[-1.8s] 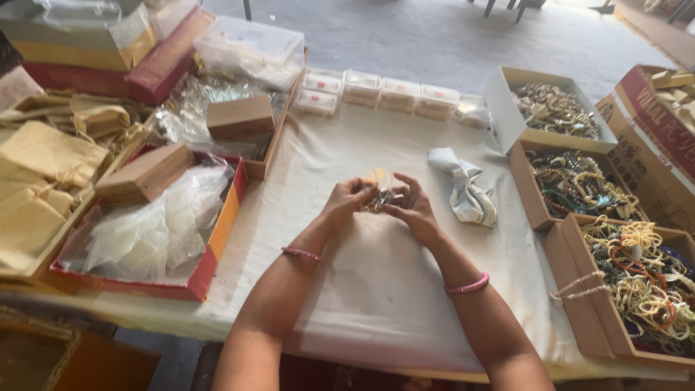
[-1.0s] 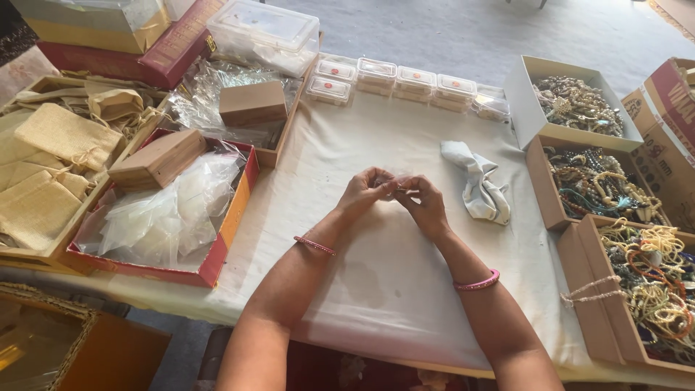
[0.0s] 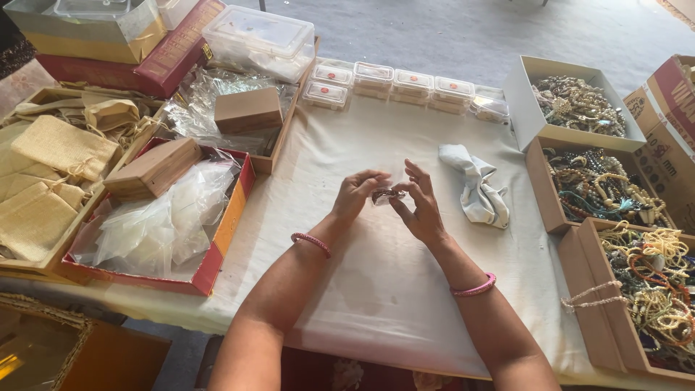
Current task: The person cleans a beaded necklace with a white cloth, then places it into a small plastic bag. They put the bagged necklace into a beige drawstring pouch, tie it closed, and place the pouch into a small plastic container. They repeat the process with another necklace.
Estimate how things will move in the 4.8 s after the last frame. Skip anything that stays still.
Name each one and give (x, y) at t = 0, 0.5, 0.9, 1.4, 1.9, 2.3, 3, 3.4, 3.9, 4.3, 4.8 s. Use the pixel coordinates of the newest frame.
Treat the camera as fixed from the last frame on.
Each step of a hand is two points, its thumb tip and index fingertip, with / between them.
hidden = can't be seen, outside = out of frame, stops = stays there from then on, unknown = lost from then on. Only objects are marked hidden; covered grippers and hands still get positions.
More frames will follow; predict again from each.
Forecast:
beaded necklace in a small clear plastic bag: (384, 194) (380, 200) (381, 201) (381, 198) (386, 190) (382, 193) (382, 200) (389, 202) (400, 203) (404, 202) (407, 202)
left hand: (376, 178)/(387, 176) (380, 183)/(388, 181) (382, 194)/(387, 187) (377, 192)/(384, 188) (386, 189)/(388, 188) (383, 193)/(385, 184) (383, 186)/(385, 185) (390, 196)/(388, 177) (257, 145)/(245, 124) outside/(2, 173) (44, 184)/(25, 182)
right hand: (390, 200)/(395, 188) (386, 207)/(390, 195) (387, 208)/(389, 198) (389, 202)/(392, 191) (395, 191)/(411, 169) (397, 191)/(400, 189) (396, 194)/(396, 188) (395, 204)/(396, 193) (407, 201)/(412, 192) (413, 201)/(416, 193) (414, 203)/(419, 193)

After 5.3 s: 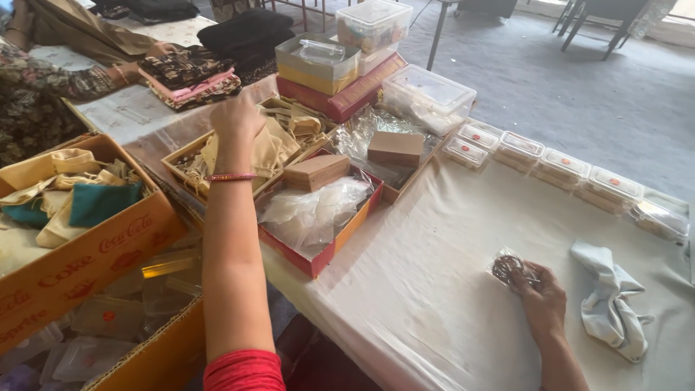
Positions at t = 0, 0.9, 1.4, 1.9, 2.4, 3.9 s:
beaded necklace in a small clear plastic bag: (508, 269) (543, 270) (525, 273) (506, 281) (509, 280) (505, 272)
beige drawstring pouch: (258, 133) (484, 244) (484, 241) (486, 239) (494, 243) (493, 237)
left hand: (252, 109)/(246, 101) (503, 274)/(500, 264) (502, 259)/(498, 254) (502, 261)/(502, 255) (506, 264)/(510, 259) (497, 270)/(513, 252)
right hand: (516, 272)/(523, 263) (556, 274)/(570, 269) (531, 276)/(545, 263) (513, 276)/(515, 267) (508, 275)/(508, 266) (503, 275)/(510, 266)

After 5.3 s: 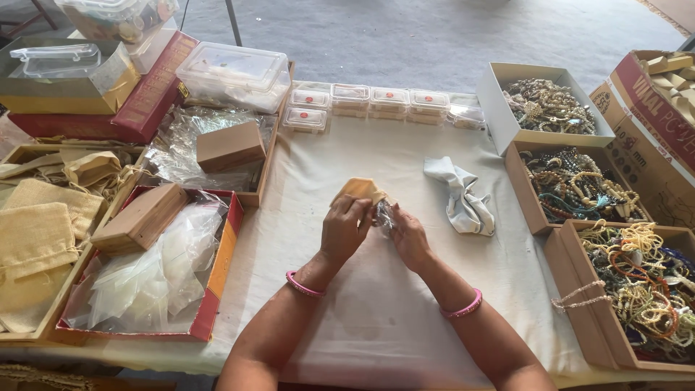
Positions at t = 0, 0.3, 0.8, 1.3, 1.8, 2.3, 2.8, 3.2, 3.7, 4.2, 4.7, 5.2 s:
beaded necklace in a small clear plastic bag: (384, 217) (385, 214) (368, 221) (379, 229) (376, 229) (378, 228) (377, 222) (379, 218) (373, 221) (367, 222) (366, 224) (365, 214)
left hand: (371, 212)/(367, 200) (370, 213)/(369, 202) (363, 219)/(350, 195) (371, 220)/(368, 211) (365, 216)/(361, 213) (367, 211)/(363, 206) (368, 211)/(364, 209) (370, 216)/(364, 203) (366, 215)/(355, 207) (363, 218)/(353, 197) (366, 221)/(358, 190) (351, 211)/(345, 192)
right hand: (395, 207)/(379, 206) (384, 218)/(377, 212) (374, 230)/(373, 214) (388, 218)/(395, 205) (372, 236)/(379, 215) (368, 235)/(379, 209) (378, 229)/(379, 204) (377, 220)/(378, 204) (373, 228)/(374, 206) (378, 229)/(374, 219) (377, 228)/(369, 221) (363, 221)/(366, 203)

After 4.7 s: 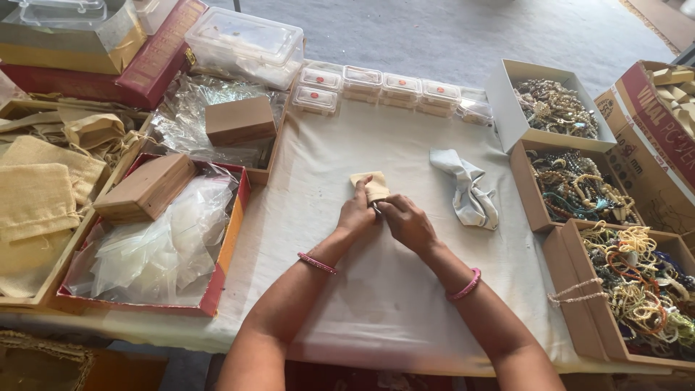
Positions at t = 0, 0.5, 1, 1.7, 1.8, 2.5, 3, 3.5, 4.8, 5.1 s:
white cloth: (467, 189) (467, 189) (467, 189) (467, 189) (467, 189) (467, 189) (467, 189) (467, 189) (400, 199) (439, 206)
left hand: (374, 205)/(368, 174) (361, 194)/(354, 175) (374, 226)/(374, 207) (380, 205)/(372, 195) (377, 207)/(376, 193) (370, 205)/(373, 196) (369, 197)/(366, 188) (368, 197)/(371, 187) (356, 193)/(340, 175) (354, 194)/(357, 184)
right hand: (387, 213)/(381, 205) (374, 204)/(379, 187) (380, 210)/(383, 201) (374, 219)/(379, 189) (378, 214)/(381, 190) (385, 201)/(383, 194) (376, 203)/(380, 186) (379, 197)/(379, 190) (380, 214)/(365, 205) (407, 198)/(398, 203)

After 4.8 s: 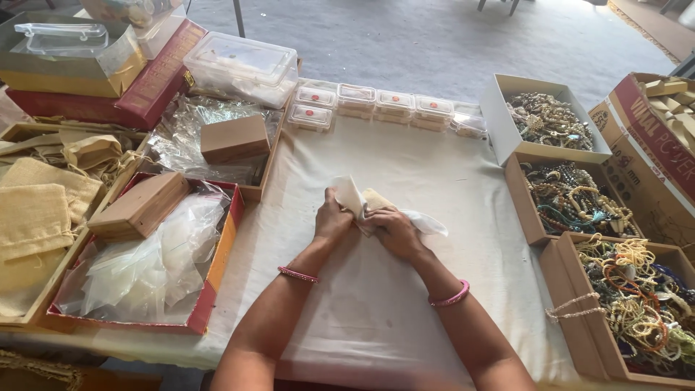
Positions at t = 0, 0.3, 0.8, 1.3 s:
beige drawstring pouch: (375, 203) (366, 210) (367, 216) (356, 195)
white cloth: (395, 214) (436, 220) (396, 210) (385, 207)
left hand: (352, 209)/(337, 192) (350, 210)/(353, 200) (362, 218)/(356, 199) (351, 207)/(340, 182)
right hand: (376, 230)/(360, 221) (403, 212)/(394, 218) (385, 216)/(383, 199) (380, 219)/(369, 198)

